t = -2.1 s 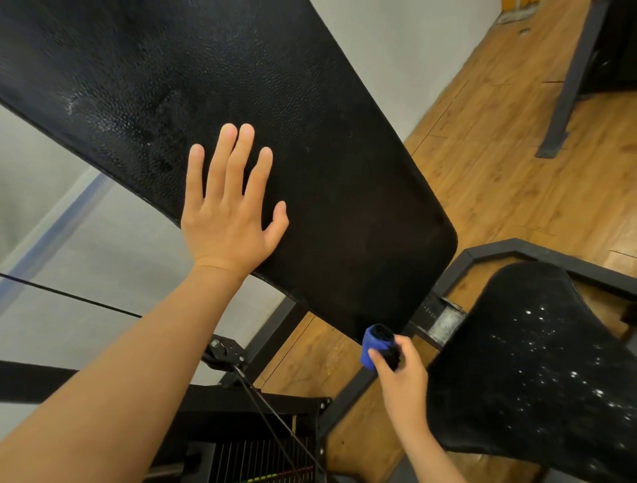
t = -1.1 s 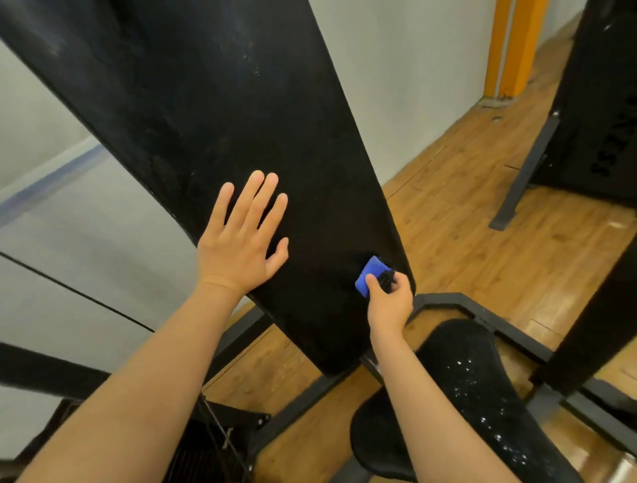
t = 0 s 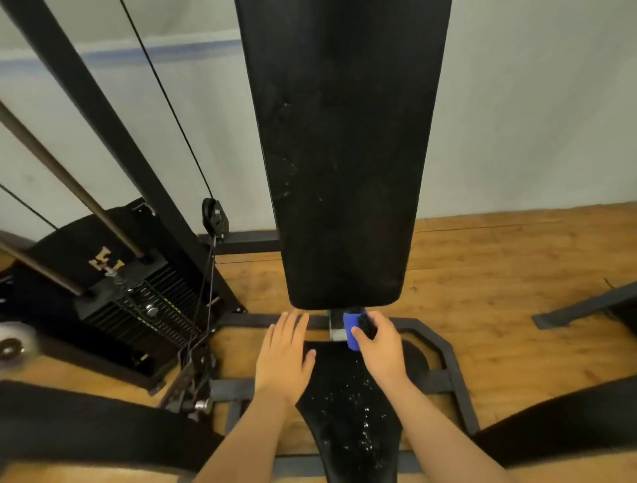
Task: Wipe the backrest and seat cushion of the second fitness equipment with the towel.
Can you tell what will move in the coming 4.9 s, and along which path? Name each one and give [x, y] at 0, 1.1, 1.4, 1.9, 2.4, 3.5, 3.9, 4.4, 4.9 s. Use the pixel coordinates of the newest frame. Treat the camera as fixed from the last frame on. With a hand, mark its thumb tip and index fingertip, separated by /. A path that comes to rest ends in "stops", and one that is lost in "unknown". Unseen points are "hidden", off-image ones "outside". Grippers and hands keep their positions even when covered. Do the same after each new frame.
blue and black towel: [357, 329] [284, 348] [291, 348] [291, 364] [292, 376] [324, 362] [363, 341] [391, 337] [401, 350]
left hand: [314, 342]/[305, 306] [298, 379]/[272, 364] [297, 380]/[270, 364] [302, 381]/[267, 370] [308, 391]/[267, 375] [310, 362]/[302, 341] stops
right hand: [352, 329]/[358, 315] [280, 346]/[283, 333] [288, 348]/[287, 335] [288, 366]/[285, 351] [288, 378]/[285, 362] [321, 365]/[320, 346] [361, 344]/[363, 329] [388, 338]/[392, 325] [398, 350]/[401, 337]

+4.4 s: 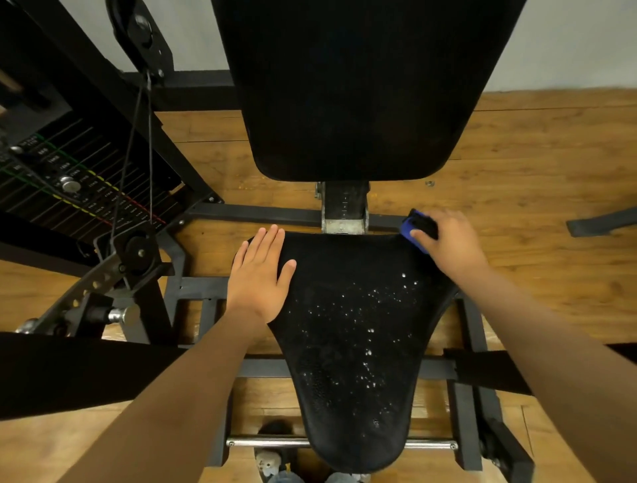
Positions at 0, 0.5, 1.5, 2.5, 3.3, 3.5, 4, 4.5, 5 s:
blue and black towel: [418, 229] [431, 247] [449, 241] [455, 290] [456, 295] [461, 253] [423, 280] [366, 265] [373, 248]
right hand: [413, 230]/[421, 212] [427, 248]/[433, 229] [446, 241]/[452, 228] [453, 297]/[460, 274] [456, 298]/[462, 278] [464, 256]/[471, 240] [419, 282]/[419, 257] [363, 268]/[367, 247] [368, 249]/[376, 228]

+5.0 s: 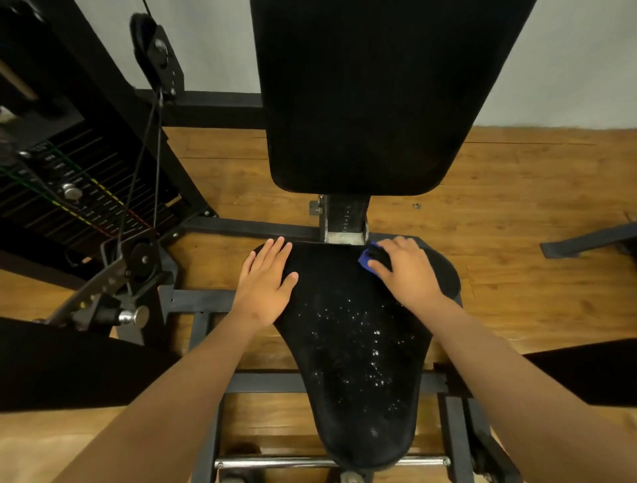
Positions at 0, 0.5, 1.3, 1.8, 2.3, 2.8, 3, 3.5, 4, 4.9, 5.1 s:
blue and black towel: [373, 258] [274, 275] [296, 305] [305, 334] [320, 318] [356, 288] [361, 320] [383, 302] [423, 295] [379, 326] [368, 373]
left hand: [294, 267]/[288, 237] [291, 302]/[242, 279] [260, 306]/[253, 270] [278, 296]/[261, 258] [282, 298]/[268, 265] [304, 297]/[308, 275] stops
right hand: [369, 258]/[376, 240] [269, 277]/[267, 255] [289, 308]/[286, 285] [298, 338]/[293, 311] [316, 323]/[320, 297] [353, 292]/[356, 270] [359, 326]/[357, 300] [380, 308]/[382, 286] [420, 297]/[426, 278] [374, 328]/[377, 304] [364, 379]/[363, 348]

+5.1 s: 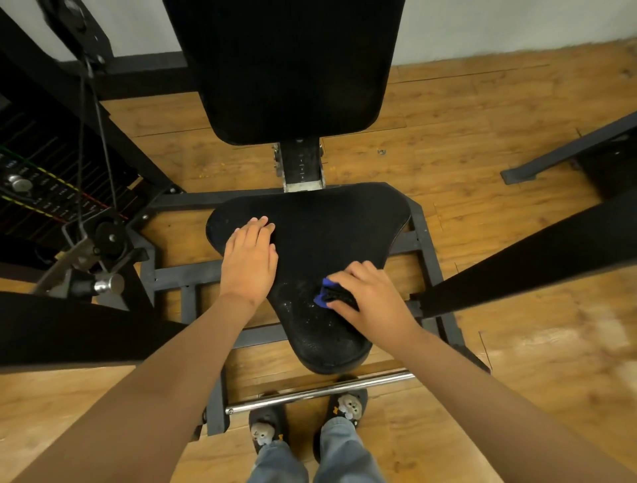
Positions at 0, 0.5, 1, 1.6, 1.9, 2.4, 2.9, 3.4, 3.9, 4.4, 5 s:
blue and black towel: [331, 295] [340, 254] [325, 276] [295, 297] [274, 278] [311, 328] [311, 329] [375, 281] [364, 344] [342, 272] [390, 276]
left hand: [270, 243]/[269, 222] [270, 243]/[269, 222] [270, 245]/[269, 221] [271, 255]/[269, 223] [268, 255]/[269, 222] [273, 256]/[269, 222] [295, 286]/[288, 249] [297, 286]/[291, 250] [297, 286]/[291, 251] [297, 287]/[291, 251] [338, 297]/[337, 281]
right hand: [328, 300]/[325, 275] [335, 257]/[340, 238] [317, 279]/[326, 261] [284, 299]/[290, 277] [261, 284]/[265, 265] [293, 342]/[296, 319] [293, 337]/[305, 320] [364, 274]/[375, 269] [362, 340]/[364, 326] [337, 270]/[345, 251] [389, 278]/[388, 264]

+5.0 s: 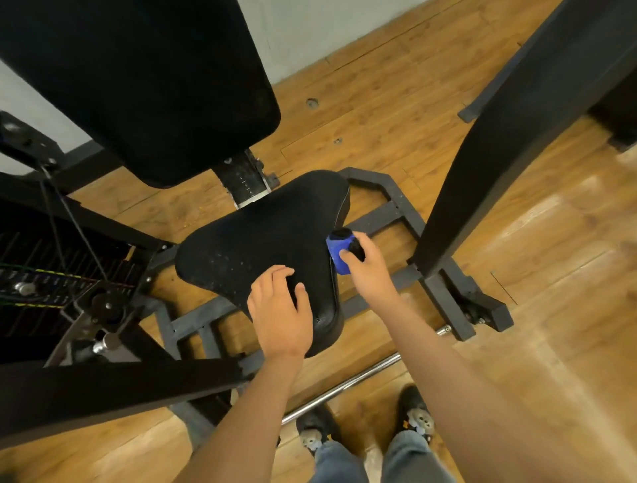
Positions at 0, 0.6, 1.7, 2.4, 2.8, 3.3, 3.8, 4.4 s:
blue and black towel: [343, 250] [361, 197] [354, 335] [295, 379] [278, 384] [270, 373] [266, 362] [218, 307]
left hand: [296, 284]/[293, 271] [295, 284]/[294, 270] [283, 365]/[279, 330] [296, 390]/[284, 356] [296, 397]/[280, 371] [280, 371]/[266, 363] [280, 360]/[264, 348] [230, 310]/[220, 305]
right hand: [342, 251]/[338, 239] [360, 198]/[360, 183] [355, 342]/[349, 321] [300, 388]/[300, 370] [290, 412]/[285, 378] [334, 329]/[321, 317] [309, 277]/[305, 266] [311, 277]/[309, 258]

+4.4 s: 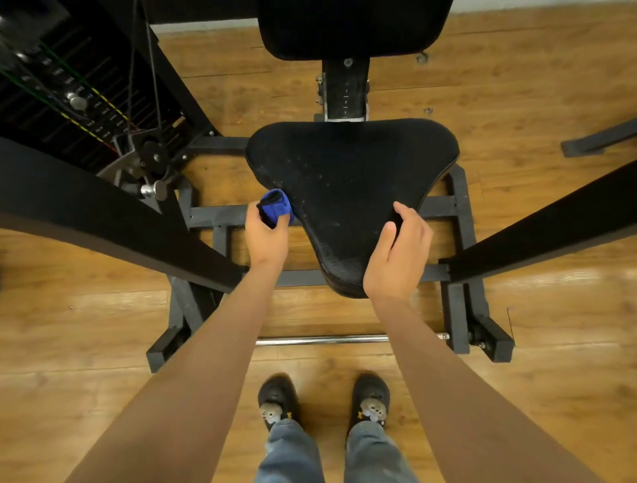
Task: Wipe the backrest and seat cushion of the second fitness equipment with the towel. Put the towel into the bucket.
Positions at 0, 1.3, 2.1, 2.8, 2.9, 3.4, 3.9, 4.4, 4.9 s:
blue and black towel: [275, 207] [309, 191] [370, 244] [293, 225] [298, 238] [226, 313] hidden hidden hidden
left hand: [285, 216]/[277, 206] [314, 199]/[314, 175] [376, 254]/[375, 231] [297, 230]/[278, 220] [302, 240]/[282, 233] [233, 317]/[200, 300] unknown
right hand: [399, 220]/[397, 202] [395, 224]/[392, 207] [412, 233]/[413, 212] [412, 240]/[419, 209] [411, 243]/[418, 208] [329, 308]/[333, 210] unknown

